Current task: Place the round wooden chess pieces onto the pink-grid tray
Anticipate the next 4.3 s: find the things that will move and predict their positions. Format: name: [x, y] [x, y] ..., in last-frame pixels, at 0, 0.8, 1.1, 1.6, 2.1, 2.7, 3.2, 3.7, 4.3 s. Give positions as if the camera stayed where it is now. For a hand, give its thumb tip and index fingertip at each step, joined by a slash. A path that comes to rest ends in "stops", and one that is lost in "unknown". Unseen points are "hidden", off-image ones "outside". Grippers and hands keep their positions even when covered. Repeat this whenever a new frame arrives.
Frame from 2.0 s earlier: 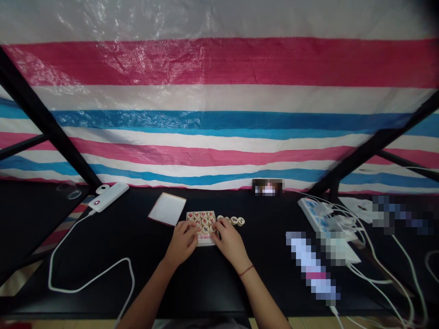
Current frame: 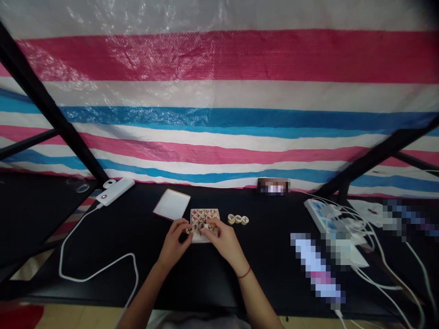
round wooden chess piece: [189, 230] [197, 233] [203, 234] [195, 236] [195, 235] hidden hidden hidden hidden
round wooden chess piece: [231, 218] [231, 218] [231, 218] [231, 218] [230, 219] [208, 229] [192, 226] [200, 238] hidden
left hand: [190, 232]/[192, 228] [196, 239]/[198, 238] [196, 241]/[199, 235] [185, 234]/[191, 226] [192, 239]/[198, 229] [204, 240]/[206, 224] [195, 229]/[195, 225] [203, 240]/[206, 237] [191, 234]/[200, 230]
right hand: [203, 229]/[204, 224] [209, 230]/[210, 228] [201, 238]/[200, 233] [197, 239]/[192, 235] [232, 224]/[226, 210] [207, 231]/[207, 226] [220, 224]/[220, 223] [217, 230]/[217, 227] [203, 238]/[201, 237]

